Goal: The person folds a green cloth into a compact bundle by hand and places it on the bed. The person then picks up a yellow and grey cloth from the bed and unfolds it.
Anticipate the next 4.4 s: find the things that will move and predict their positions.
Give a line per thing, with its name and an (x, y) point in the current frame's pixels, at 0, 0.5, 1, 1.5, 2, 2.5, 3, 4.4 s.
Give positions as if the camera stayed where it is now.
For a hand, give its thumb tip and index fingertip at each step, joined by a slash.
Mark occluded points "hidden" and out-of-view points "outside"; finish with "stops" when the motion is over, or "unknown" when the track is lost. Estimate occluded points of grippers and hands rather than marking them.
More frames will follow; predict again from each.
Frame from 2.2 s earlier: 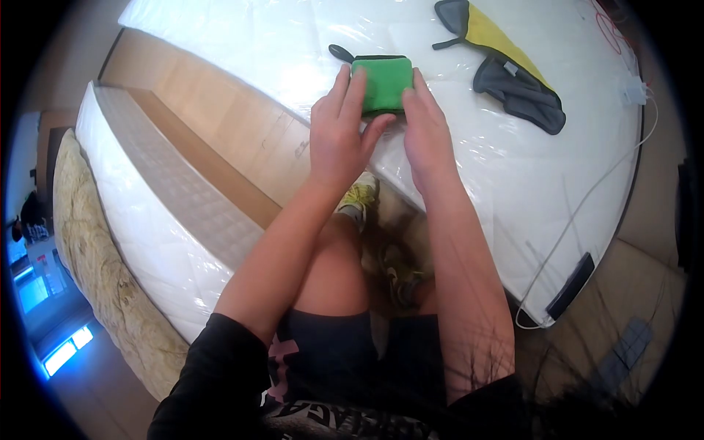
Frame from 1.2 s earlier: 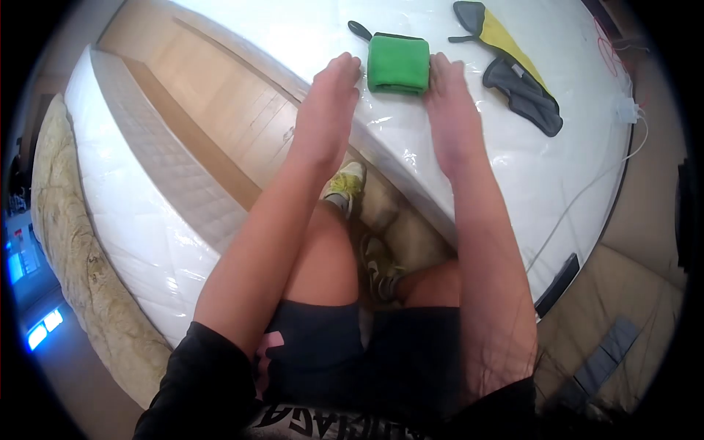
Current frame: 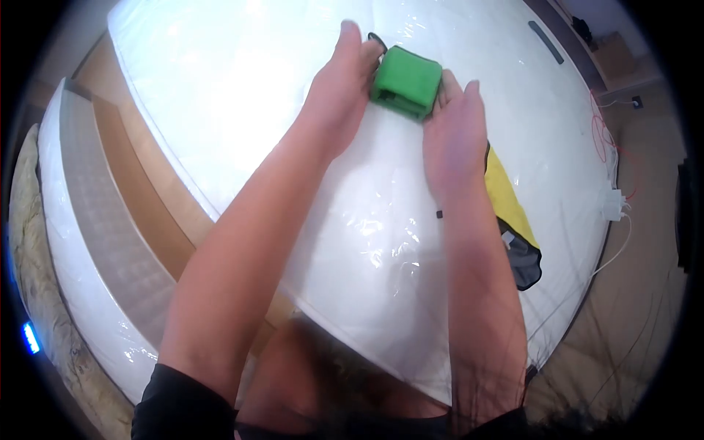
yellow and grey cloth: (509, 218) (489, 205) (494, 222) (437, 433) outside outside outside outside
left hand: (341, 30)/(374, 51) (284, 319)/(289, 285) (216, 402)/(210, 397) outside outside outside outside outside
right hand: (473, 83)/(436, 71) (496, 245)/(512, 208) (519, 261)/(522, 253) outside outside outside outside unknown

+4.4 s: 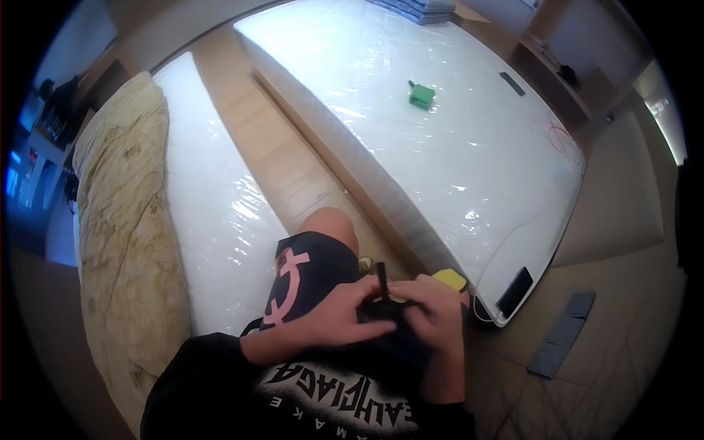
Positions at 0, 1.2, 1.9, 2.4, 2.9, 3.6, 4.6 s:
yellow and grey cloth: (405, 306) (314, 265) (325, 269) (315, 272) (313, 277) (315, 265) (316, 268)
left hand: (384, 321)/(393, 282) (257, 225)/(266, 221) (270, 236)/(272, 230) (265, 305)/(270, 293) (249, 297)/(250, 293) (255, 249)/(259, 245) (267, 276)/(276, 265)
right hand: (406, 304)/(396, 289) (372, 253)/(372, 253) (387, 256)/(387, 253) (361, 321)/(361, 302) (378, 318)/(379, 314) (383, 279)/(381, 280) (361, 301)/(358, 287)

